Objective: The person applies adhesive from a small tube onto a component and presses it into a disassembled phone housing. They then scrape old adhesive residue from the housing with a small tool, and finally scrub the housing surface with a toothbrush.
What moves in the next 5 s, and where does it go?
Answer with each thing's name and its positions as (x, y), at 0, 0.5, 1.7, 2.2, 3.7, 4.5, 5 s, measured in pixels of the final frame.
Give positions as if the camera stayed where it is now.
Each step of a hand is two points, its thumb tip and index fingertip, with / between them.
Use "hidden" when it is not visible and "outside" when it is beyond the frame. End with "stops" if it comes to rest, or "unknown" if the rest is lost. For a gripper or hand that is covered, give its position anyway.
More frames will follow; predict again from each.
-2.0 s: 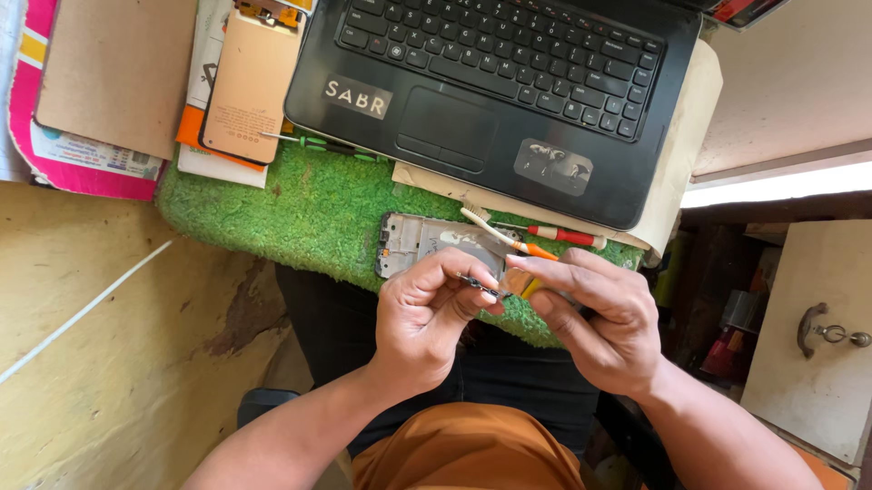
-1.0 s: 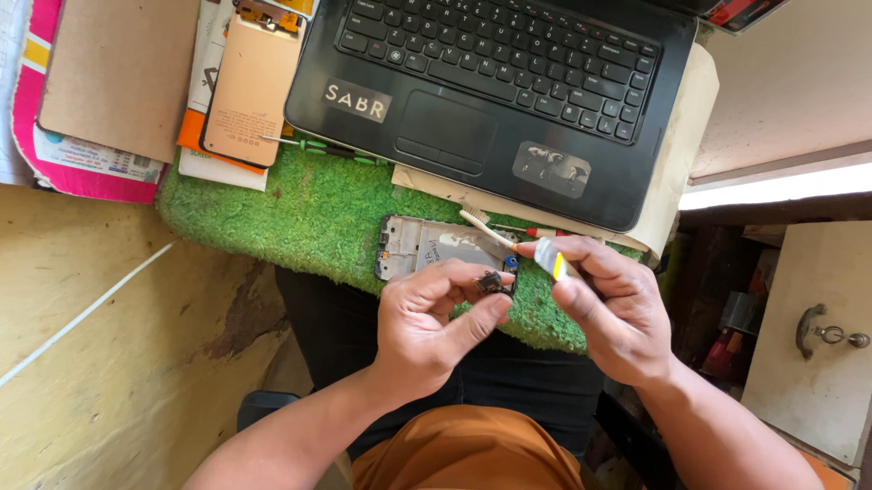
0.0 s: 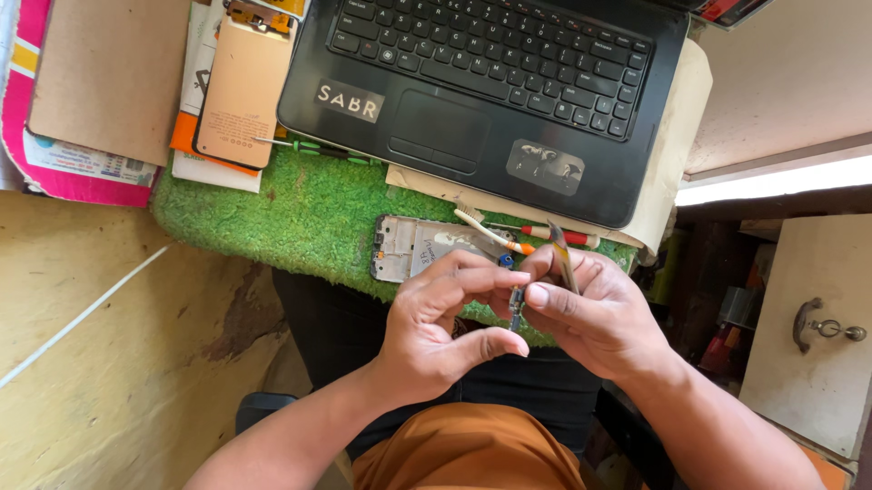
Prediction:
small circuit board: (516, 306) (494, 288) hidden hidden (495, 281) (512, 277) (501, 280)
flat silver tool with yellow band: (564, 263) (539, 289) (531, 307) (527, 307) (556, 273) (551, 329) (551, 325)
left hand: (520, 351)/(522, 280) (503, 323)/(491, 267) (501, 307)/(491, 268) (497, 311)/(489, 276) (501, 317)/(490, 258) (500, 300)/(507, 260) (490, 295)/(508, 254)
right hand: (541, 287)/(528, 282) (529, 305)/(522, 249) (519, 316)/(518, 281) (516, 318)/(515, 283) (526, 288)/(522, 261) (505, 298)/(528, 281) (500, 306)/(525, 280)

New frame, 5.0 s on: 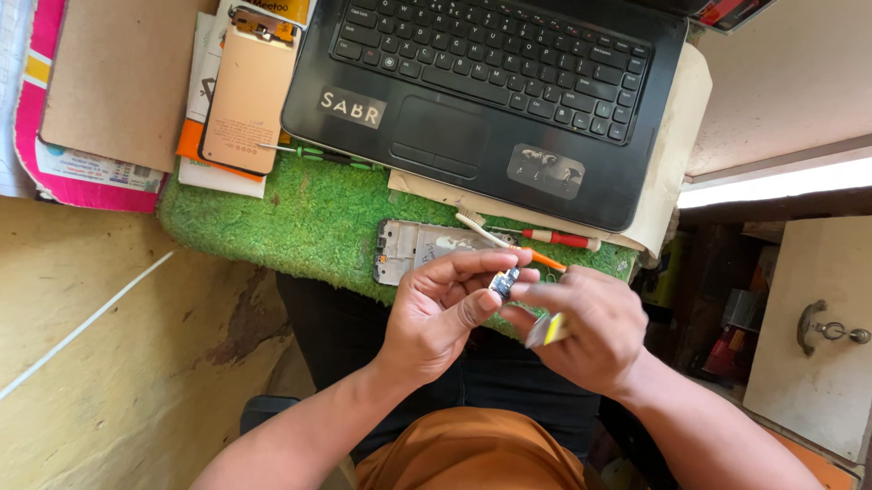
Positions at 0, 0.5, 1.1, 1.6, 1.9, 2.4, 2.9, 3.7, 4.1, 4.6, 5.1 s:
small circuit board: (503, 283) (494, 278) (491, 276) (487, 273) (484, 271) (476, 265) (475, 265) (484, 269) (486, 270) (488, 273) (490, 277)
flat silver tool with yellow band: (553, 328) (553, 270) (544, 273) (543, 277) (553, 270) (533, 290) (536, 286) (533, 290) stops
left hand: (492, 298)/(509, 258) (481, 290)/(503, 250) (477, 293)/(495, 255) (465, 283)/(492, 255) (458, 280)/(489, 251) (454, 280)/(473, 249) (446, 271)/(477, 247) (455, 272)/(487, 253) (458, 277)/(486, 256) stops
right hand: (503, 309)/(526, 283) (542, 283)/(542, 214) (535, 285)/(533, 216) (529, 294)/(531, 219) (540, 286)/(556, 232) (518, 303)/(517, 256) (525, 293)/(522, 248) (536, 292)/(521, 261) (529, 297)/(528, 254) stops

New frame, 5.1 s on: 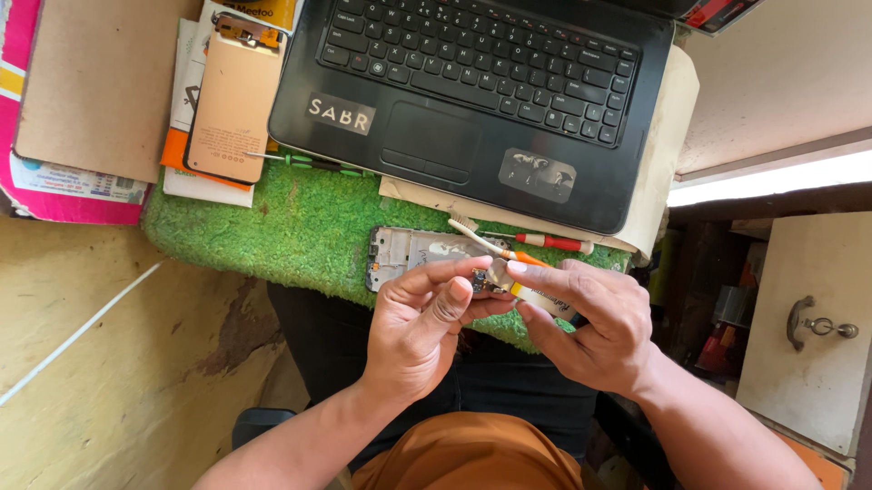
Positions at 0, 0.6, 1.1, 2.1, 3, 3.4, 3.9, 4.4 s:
flat silver tool with yellow band: (533, 297) (533, 299) (533, 302) (534, 301) (535, 301) (535, 301) (555, 266) (533, 282)
right hand: (522, 303)/(518, 263) (527, 304)/(519, 268) (529, 306)/(518, 273) (527, 305)/(525, 271) (529, 304)/(525, 275) (528, 305)/(523, 274) (564, 270)/(539, 250) (531, 286)/(514, 248)

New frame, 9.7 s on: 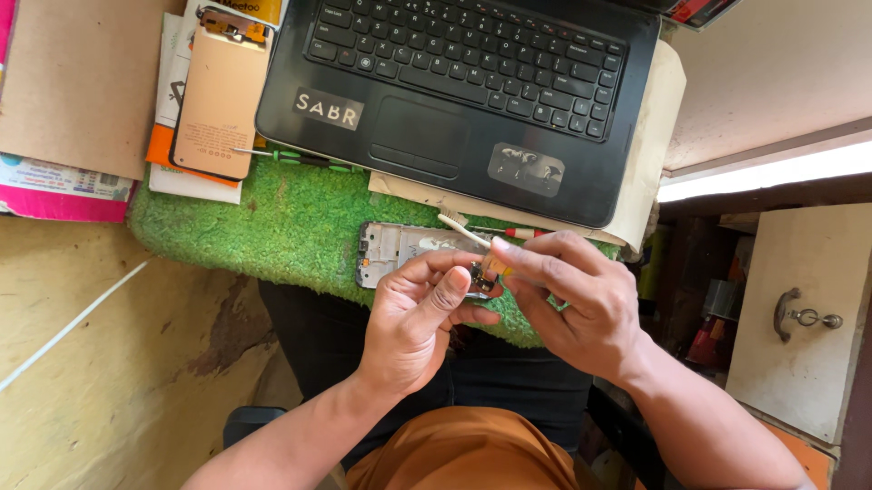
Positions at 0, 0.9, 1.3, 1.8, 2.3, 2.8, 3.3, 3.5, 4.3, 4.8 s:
small circuit board: (481, 279) (448, 248) (446, 245) (455, 256) (450, 254) (451, 265) (456, 266) (446, 255) (445, 241) (452, 246)
flat silver tool with yellow band: (510, 274) (508, 230) stops
orange and white toothbrush: (473, 237) (473, 237) (496, 247) (509, 249) (515, 268) (522, 263) (526, 251) (525, 253) (556, 164) (556, 164)
small metal blade with blue end: hidden (489, 265) (489, 265) (489, 265) (489, 265) (489, 265) (489, 265) (489, 265) (489, 265) (520, 225)
left hand: (456, 275)/(475, 262) (426, 255)/(443, 228) (428, 259)/(436, 230) (451, 286)/(442, 248) (446, 282)/(430, 225) (455, 292)/(440, 221) (456, 294)/(441, 217) (452, 279)/(435, 206) (449, 261)/(445, 215) (457, 265)/(452, 229)
right hand: (514, 276)/(501, 241) (519, 237)/(521, 228) (498, 260)/(503, 238) (506, 256)/(513, 243) (530, 283)/(506, 255) (542, 274)/(521, 266) (546, 264)/(522, 247) (542, 264)/(529, 262) (491, 249)/(504, 229) (481, 261)/(496, 257)

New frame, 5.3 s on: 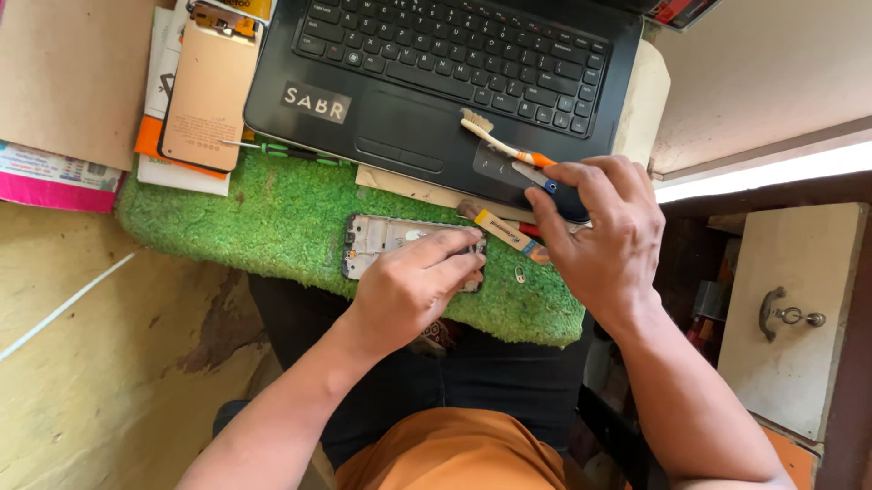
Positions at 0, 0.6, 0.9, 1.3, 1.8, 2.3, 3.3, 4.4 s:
flat silver tool with yellow band: (507, 233) (506, 228) (504, 227) (502, 227) (501, 228) (503, 229) (503, 226) (489, 223)
left hand: (468, 275)/(480, 256) (446, 278)/(474, 256) (450, 275)/(477, 255) (466, 267)/(468, 253) (465, 242)/(462, 229) (472, 238)/(468, 229) (476, 287)/(466, 245) (443, 250)/(437, 216)
right hand: (535, 191)/(555, 172) (509, 240)/(515, 223) (509, 242)/(515, 225) (515, 240)/(521, 220) (508, 240)/(514, 223) (510, 242)/(514, 224) (522, 235)/(527, 218) (476, 279)/(466, 245)

